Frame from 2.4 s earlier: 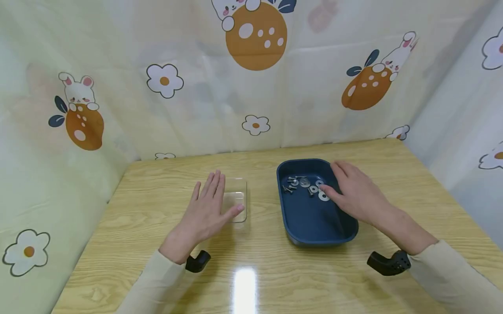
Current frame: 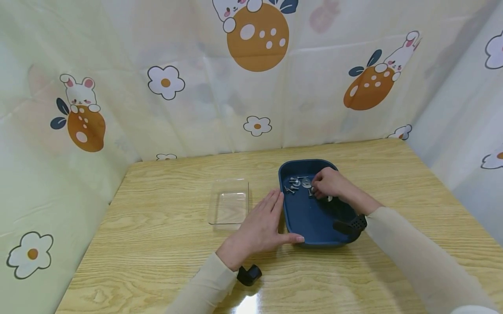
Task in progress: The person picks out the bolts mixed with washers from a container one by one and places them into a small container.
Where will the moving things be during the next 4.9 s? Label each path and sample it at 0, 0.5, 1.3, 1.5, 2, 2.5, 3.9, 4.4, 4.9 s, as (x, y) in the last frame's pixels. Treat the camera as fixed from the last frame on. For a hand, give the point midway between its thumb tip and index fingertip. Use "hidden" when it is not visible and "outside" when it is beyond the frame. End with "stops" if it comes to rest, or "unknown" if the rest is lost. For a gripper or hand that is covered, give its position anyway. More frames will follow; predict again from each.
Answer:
short silver bolt: (311, 194) (304, 193) (291, 194) (287, 195) (286, 196) (287, 196) (277, 181) (253, 184) (235, 188)
right hand: (318, 184) (309, 186) (298, 188) (296, 188) (293, 189) (293, 189) (284, 176) (261, 179) (244, 184)

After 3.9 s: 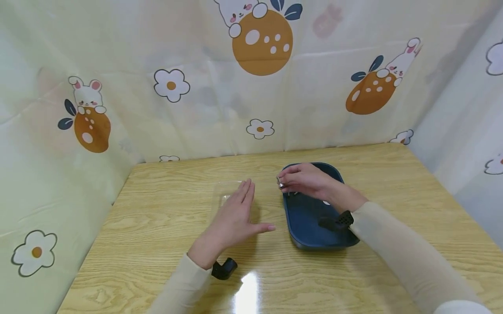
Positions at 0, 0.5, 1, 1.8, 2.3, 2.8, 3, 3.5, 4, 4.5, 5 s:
short silver bolt: (280, 183) (257, 185) (240, 190) (224, 196) (222, 198) (243, 201) stops
left hand: (272, 202) (245, 200) unknown
right hand: (286, 179) (264, 181) (247, 186) (234, 192) (231, 193) (232, 191) (234, 189) (250, 180) (271, 173) (288, 173) (302, 175)

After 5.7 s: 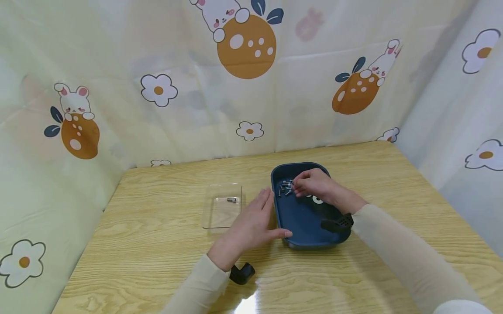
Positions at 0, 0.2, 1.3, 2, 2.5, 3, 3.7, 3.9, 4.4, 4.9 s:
short silver bolt: (287, 193) (287, 193) (280, 197) (278, 198) (282, 196) (284, 190) (273, 184) (266, 185) (249, 188) (237, 193)
right hand: (300, 182) (300, 184) (288, 190) (284, 192) (288, 189) (289, 184) (279, 177) (272, 178) (254, 183) (242, 187)

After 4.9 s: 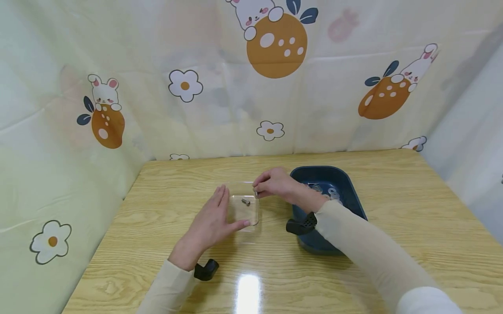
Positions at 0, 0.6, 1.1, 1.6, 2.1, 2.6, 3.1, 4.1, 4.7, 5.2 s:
short silver bolt: (256, 193) (246, 197) (239, 203) (238, 203) (233, 213) stops
right hand: (261, 187) (252, 191) (246, 197) (245, 198) (246, 200) (249, 194) (263, 187) (293, 182) (313, 182) (320, 184)

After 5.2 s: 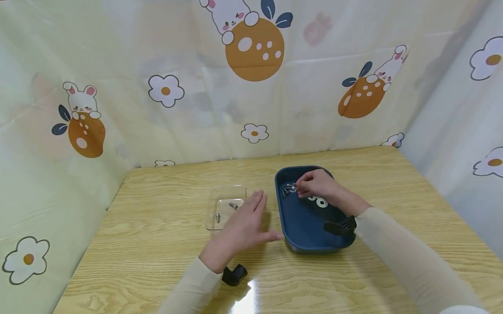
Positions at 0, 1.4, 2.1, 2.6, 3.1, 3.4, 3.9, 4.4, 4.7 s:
short silver bolt: (284, 194) (282, 194) (280, 192) (282, 188) (287, 186) (289, 184) (284, 183) (268, 184) (259, 188)
left hand: (282, 212) (295, 219) unknown
right hand: (304, 184) (288, 188) (286, 187) (287, 186) (292, 182) (296, 178) (289, 174) (272, 178) (262, 182)

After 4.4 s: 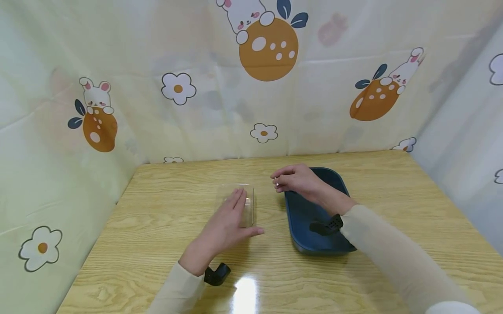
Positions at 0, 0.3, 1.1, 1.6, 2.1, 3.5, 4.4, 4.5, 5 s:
short silver bolt: (277, 184) (267, 188) (244, 197) (240, 203) (241, 213) stops
left hand: (262, 207) (255, 206) (239, 208) unknown
right hand: (281, 178) (271, 182) (249, 193) (245, 198) (246, 200) (282, 180) (311, 177) (312, 177) (308, 183)

